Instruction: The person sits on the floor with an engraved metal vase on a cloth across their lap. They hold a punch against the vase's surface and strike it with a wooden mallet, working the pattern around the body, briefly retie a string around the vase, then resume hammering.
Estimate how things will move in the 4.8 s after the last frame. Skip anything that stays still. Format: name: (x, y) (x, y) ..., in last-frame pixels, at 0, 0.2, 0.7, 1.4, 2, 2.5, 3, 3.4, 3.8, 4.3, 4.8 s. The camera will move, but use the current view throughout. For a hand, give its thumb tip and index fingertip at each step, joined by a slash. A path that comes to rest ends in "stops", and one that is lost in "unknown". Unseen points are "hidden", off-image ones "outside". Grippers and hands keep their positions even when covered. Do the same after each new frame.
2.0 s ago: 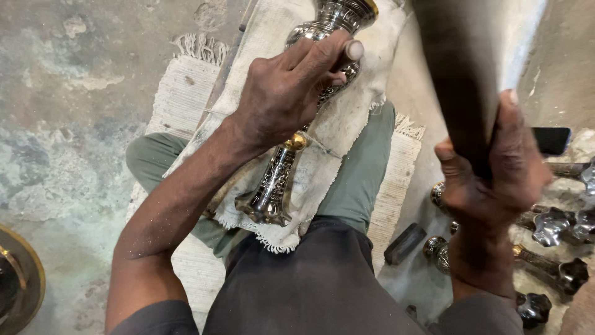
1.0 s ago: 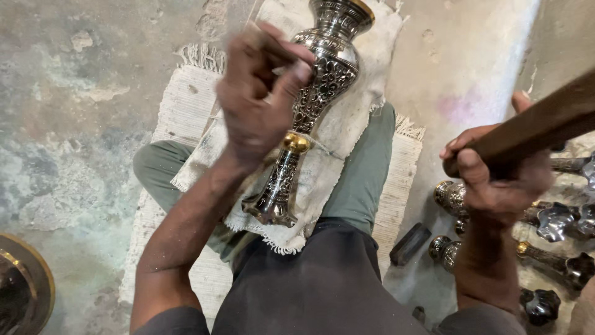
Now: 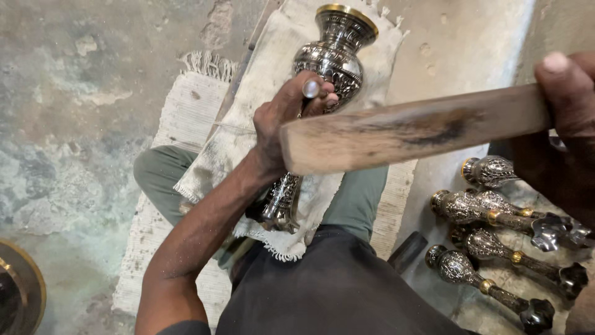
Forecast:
wooden mallet stick: (432, 126) (445, 152) (431, 90) (441, 101) (438, 96) (437, 114) (563, 62) (521, 46) (550, 35) (431, 50) (458, 39)
metal punch rod: (307, 100) (308, 102) hidden hidden hidden hidden (323, 35) (365, 53) (359, 53) (361, 54) (367, 56)
left hand: (327, 95)/(320, 73) (326, 101)/(317, 82) (318, 103)/(316, 79) (326, 118)/(308, 82) (311, 107)/(310, 72) (323, 107)/(324, 88) (335, 52)/(331, 21) (352, 70)/(369, 35) (356, 78)/(368, 29) (353, 80)/(368, 31) (355, 81)/(374, 37)
right hand: (519, 95)/(520, 94) (528, 86)/(526, 94) (550, 67)/(542, 84) (551, 66)/(539, 81) (558, 72)/(543, 83) (527, 99)/(535, 93) (500, 123)/(527, 108) (469, 132)/(499, 100) (481, 98)/(528, 47) (485, 111)/(526, 63) (473, 104)/(513, 57)

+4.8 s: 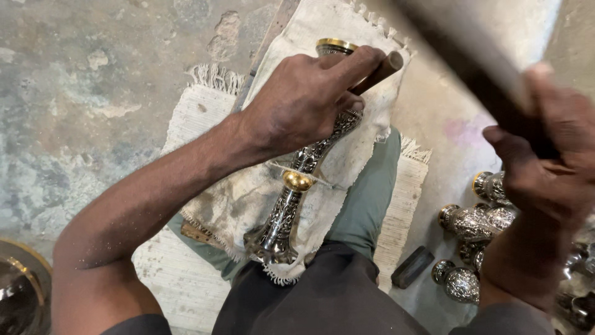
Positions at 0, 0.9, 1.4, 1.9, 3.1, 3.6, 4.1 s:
wooden mallet stick: (470, 61) (441, 68) (451, 77) (554, 156) (433, 91) (451, 91) (556, 77)
metal punch rod: (372, 79) (374, 83) (376, 84) (371, 100) (375, 102) (379, 98) (379, 76)
left hand: (360, 103)/(379, 61) (367, 104)/(386, 62) (365, 104)/(391, 68) (356, 111)/(387, 84) (346, 104)/(391, 77) (351, 97)/(390, 82) (365, 92)/(395, 51)
right hand: (484, 128)/(528, 82) (469, 134)/(504, 92) (471, 150)/(510, 114) (484, 172)/(534, 138) (470, 174)/(508, 137) (477, 171)/(521, 140) (499, 167)/(539, 138)

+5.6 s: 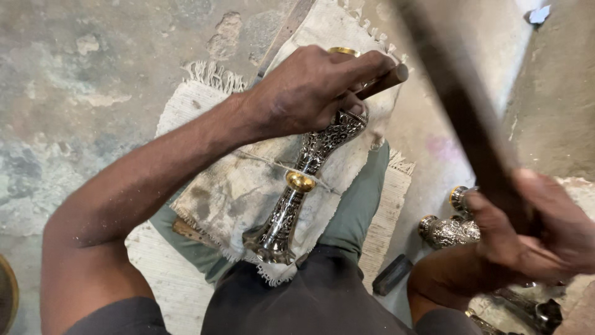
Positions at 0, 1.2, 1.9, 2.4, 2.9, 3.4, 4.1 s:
wooden mallet stick: (460, 98) (506, 107) (412, 31) (398, 37) (416, 13) (398, 44) (406, 43)
metal punch rod: (376, 87) (343, 45) (333, 78) (332, 78) (331, 76) (332, 79) (321, 84)
left hand: (366, 108)/(392, 69) (341, 62)/(352, 28) (335, 90)/(330, 41) (332, 94)/(329, 47) (329, 91)/(328, 49) (337, 92)/(334, 45) (329, 95)/(323, 58)
right hand: (492, 193)/(526, 182) (479, 180)/(502, 166) (492, 77)/(505, 57) (502, 76)/(507, 49) (490, 82)/(496, 24) (496, 86)/(483, 36) (505, 76)/(487, 42)

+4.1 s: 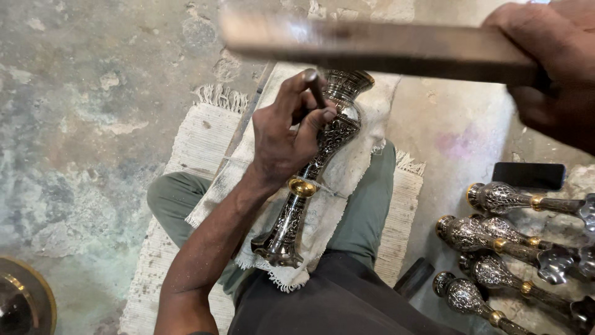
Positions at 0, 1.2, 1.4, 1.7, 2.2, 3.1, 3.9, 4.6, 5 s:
wooden mallet stick: (395, 48) (365, 41) (370, 38) (395, 76) (375, 64) (363, 93) (416, 175) (458, 163) (450, 162)
metal punch rod: (318, 95) (325, 102) (324, 100) (326, 103) (326, 103) hidden (348, 156) stops
left hand: (327, 105)/(317, 71) (336, 111)/(321, 76) (338, 111)/(324, 79) (335, 111)/(329, 80) (331, 110)/(330, 86) (340, 121)/(332, 100) (320, 158)/(359, 147) stops
right hand: (497, 70)/(474, 40) (486, 94)/(498, 63) (488, 86)/(502, 69) (492, 86)/(506, 77) (491, 94)/(500, 71) (494, 98)/(502, 93) (401, 198)/(410, 191) (388, 194)/(403, 184) (387, 190)/(404, 178)

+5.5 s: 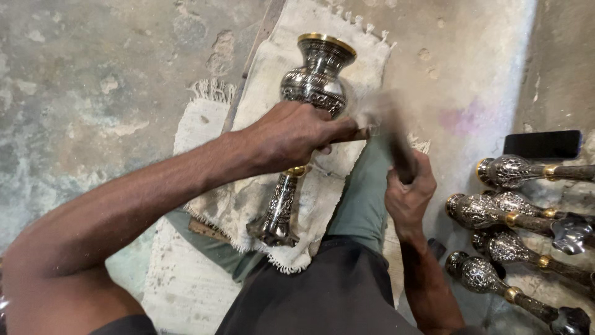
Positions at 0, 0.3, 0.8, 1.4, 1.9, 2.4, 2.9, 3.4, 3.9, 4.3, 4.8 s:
wooden mallet stick: (395, 140) (391, 139) (453, 135) (424, 122) (523, 78) (498, 54) (429, 97) (405, 105) (455, 89) (496, 59) (482, 91)
metal punch rod: (346, 136) (347, 137) (347, 139) (337, 121) (338, 121) (342, 121) (344, 122) (346, 127) (346, 127) (344, 133) (264, 81)
left hand: (325, 135)/(356, 127) (323, 136)/(355, 126) (322, 136)/(357, 131) (329, 141)/(345, 116) (330, 136)/(344, 108) (335, 140)/(346, 110) (340, 137)/(357, 114) (338, 140)/(358, 108) (341, 144)/(358, 113) (338, 148)/(353, 126) (273, 88)/(272, 80)
right hand: (389, 169)/(399, 154) (394, 171)/(401, 152) (402, 165)/(419, 150) (427, 154)/(436, 139) (445, 132)/(461, 109) (434, 132)/(450, 109) (450, 117)/(451, 102) (457, 115)/(448, 98) (461, 111)/(458, 89) (453, 115)/(464, 88) (437, 153)/(442, 145)

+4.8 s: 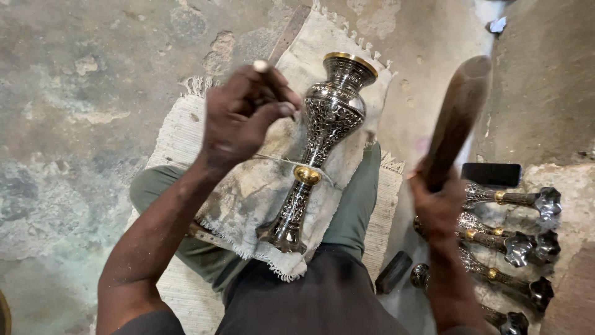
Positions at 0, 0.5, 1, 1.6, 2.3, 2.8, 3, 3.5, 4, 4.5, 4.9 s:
wooden mallet stick: (456, 123) (250, 307) (271, 308) (243, 297) (428, 152) (437, 170) (452, 158) (375, 144) (425, 159) (397, 150) (417, 161)
metal punch rod: (276, 88) (280, 106) (311, 95) (340, 110) (350, 124) (349, 124) (346, 125) (347, 127) (348, 129) stops
left hand: (284, 96)/(284, 88) (289, 123)/(285, 109) (317, 117)/(316, 92) (338, 120)/(353, 101) (341, 132)/(363, 112) (337, 132)/(357, 116) (334, 134)/(354, 117) (339, 131)/(348, 126) (336, 128)/(358, 118) (341, 133)/(365, 123) (342, 126)/(366, 124)
right hand: (414, 173)/(420, 166) (289, 256)/(303, 245) (291, 261)/(302, 247) (300, 257)/(283, 231) (399, 191)/(429, 177) (399, 181)/(428, 167) (396, 183)/(425, 167) (393, 181)/(420, 166) (401, 184)/(430, 163) (403, 186)/(434, 164) (406, 188)/(440, 163)

